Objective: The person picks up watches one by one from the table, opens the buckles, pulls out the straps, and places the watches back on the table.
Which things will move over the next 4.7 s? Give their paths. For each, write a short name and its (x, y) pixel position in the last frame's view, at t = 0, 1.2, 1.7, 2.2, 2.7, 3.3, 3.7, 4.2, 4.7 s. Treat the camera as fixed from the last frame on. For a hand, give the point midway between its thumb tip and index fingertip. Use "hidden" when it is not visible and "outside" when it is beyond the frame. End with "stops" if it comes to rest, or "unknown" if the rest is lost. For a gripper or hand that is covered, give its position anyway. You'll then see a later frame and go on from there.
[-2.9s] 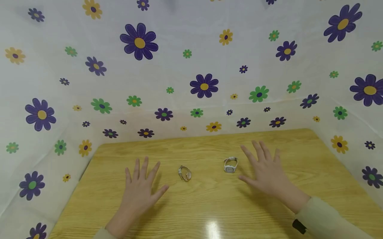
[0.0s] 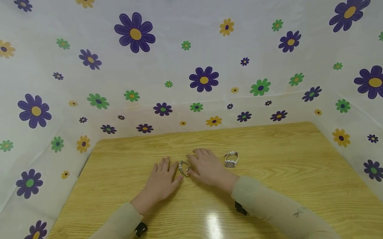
round-faced watch with white strap: (184, 169) (185, 167) (188, 166) (189, 163) (193, 162) stops
left hand: (175, 165) (179, 166) (181, 163) (181, 159) (183, 156) (186, 155) stops
right hand: (182, 160) (182, 163) (184, 164) (186, 157) (190, 154) stops

